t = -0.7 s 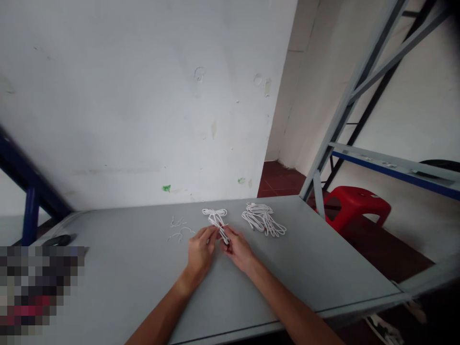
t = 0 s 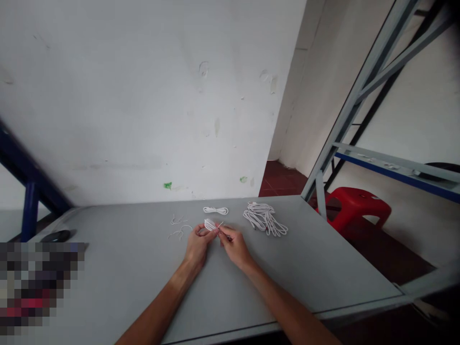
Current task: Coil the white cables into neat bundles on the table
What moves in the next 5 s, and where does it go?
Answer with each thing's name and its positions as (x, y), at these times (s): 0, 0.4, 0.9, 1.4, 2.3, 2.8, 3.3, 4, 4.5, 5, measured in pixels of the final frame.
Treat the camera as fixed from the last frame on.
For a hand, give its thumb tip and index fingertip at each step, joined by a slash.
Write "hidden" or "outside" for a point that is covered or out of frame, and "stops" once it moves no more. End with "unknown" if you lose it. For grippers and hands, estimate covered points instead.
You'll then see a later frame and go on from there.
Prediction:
white cable: (213, 229) (213, 229) (214, 230) (215, 234) (215, 239) (218, 229) (223, 228) stops
left hand: (218, 230)/(211, 225) (218, 229)/(213, 224) (220, 230)/(214, 226) (222, 231)/(214, 224) (220, 234)/(221, 234) (220, 233)/(217, 243) (223, 234)/(221, 241) (221, 232)/(219, 242) (221, 233)/(219, 244) (223, 232)/(223, 242)
right hand: (218, 231)/(212, 226) (219, 231)/(214, 236) (219, 233)/(217, 236) (218, 235)/(219, 236) (225, 237)/(220, 244) (228, 240)/(221, 241) (224, 234)/(227, 241) (227, 239)/(222, 240) (225, 244)/(219, 243) (225, 237)/(225, 240)

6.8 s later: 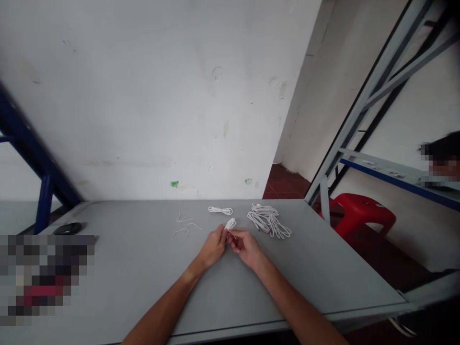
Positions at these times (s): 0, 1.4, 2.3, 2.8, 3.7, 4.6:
white cable: (229, 226) (225, 225) (225, 225) (228, 228) (223, 228) (220, 217)
left hand: (228, 230)/(227, 239) (223, 227)/(225, 237) (225, 228)/(225, 238) (231, 231)/(229, 240) (224, 226)/(220, 229) (221, 264)/(221, 239)
right hand: (229, 231)/(229, 237) (226, 239)/(227, 240) (230, 234)/(228, 242) (232, 225)/(229, 229) (229, 230)/(227, 226) (229, 256)/(232, 234)

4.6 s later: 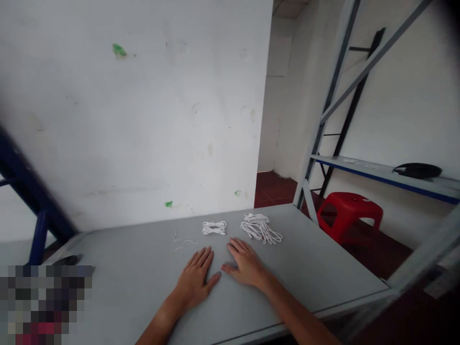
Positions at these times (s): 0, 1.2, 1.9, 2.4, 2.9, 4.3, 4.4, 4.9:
white cable: (252, 230) (251, 228) (218, 252) (207, 249) (226, 252) (222, 248) stops
left hand: (217, 278)/(216, 253) (211, 265)/(214, 263) (217, 254)/(219, 247) (196, 246)/(198, 252) (211, 265)/(214, 254) (200, 286)/(197, 259) stops
right hand: (224, 268)/(225, 246) (246, 238)/(248, 226) (221, 245)/(214, 258) (255, 227)/(250, 235) (233, 250)/(232, 239) (241, 273)/(244, 246) stops

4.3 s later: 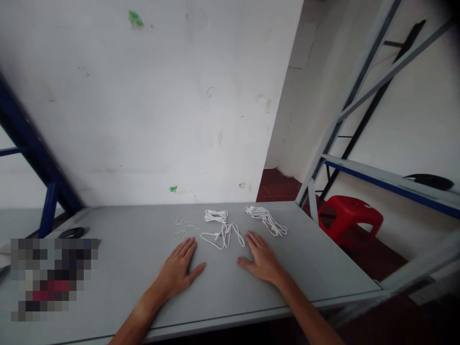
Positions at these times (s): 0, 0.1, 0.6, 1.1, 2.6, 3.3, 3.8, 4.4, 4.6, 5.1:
white cable: (224, 235) (224, 235) (224, 235) (222, 236) (222, 246) (222, 247) (222, 244) (218, 251) (219, 252) (221, 247)
left hand: (200, 267)/(198, 242) (200, 268)/(199, 242) (202, 267)/(200, 242) (208, 236)/(208, 230) (220, 231)/(225, 233) (221, 234)/(223, 236) (219, 232)/(221, 233) (217, 228)/(214, 237) (219, 230)/(216, 240) (208, 224)/(206, 232)
right hand: (240, 260)/(244, 236) (240, 261)/(244, 237) (239, 261)/(243, 236) (238, 230)/(235, 224) (226, 232)/(223, 233) (227, 233)/(224, 230) (229, 232)/(225, 229) (229, 229)/(227, 235) (229, 230)/(226, 236) (236, 224)/(238, 230)

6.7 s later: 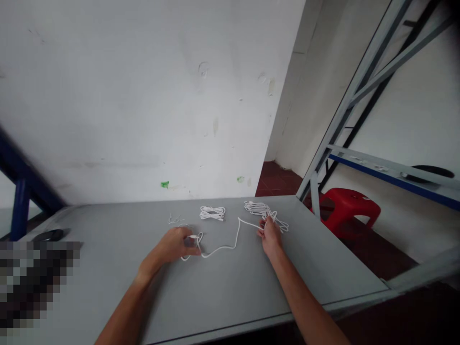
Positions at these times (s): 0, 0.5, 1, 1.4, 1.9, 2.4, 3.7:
white cable: (223, 246) (225, 237) (222, 221) (222, 231) (220, 231) (218, 240) (217, 239)
left hand: (199, 250)/(191, 247) (190, 230)/(189, 233) (171, 218)/(169, 226) (196, 226)/(196, 231) (211, 227)/(215, 231) (217, 230)/(215, 234) (221, 231)/(224, 243)
right hand: (267, 214)/(264, 220) (267, 215)/(264, 220) (273, 216)/(266, 222) (242, 220)/(239, 228) (230, 225)/(226, 229) (221, 233)/(217, 235) (211, 260)/(215, 239)

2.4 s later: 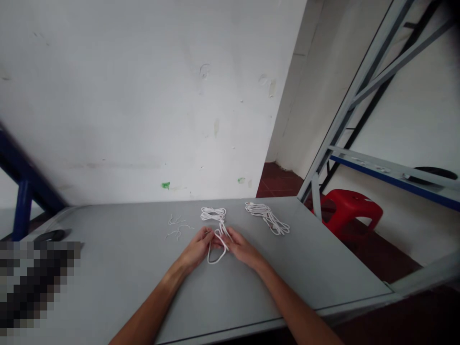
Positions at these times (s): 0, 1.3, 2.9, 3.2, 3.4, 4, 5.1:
white cable: (218, 241) (218, 240) (236, 233) (232, 236) (231, 238) (220, 237) (224, 231)
left hand: (218, 231)/(215, 235) (221, 232)/(224, 245) (220, 243)/(229, 226) (224, 242)/(231, 225) (224, 242)/(224, 220) (228, 242)/(225, 233) (188, 224)/(192, 222)
right hand: (222, 234)/(217, 237) (211, 261)/(216, 240) (236, 222)/(233, 229) (225, 227)/(227, 235) (225, 227)/(222, 236) (223, 248)/(222, 235) (228, 233)/(223, 231)

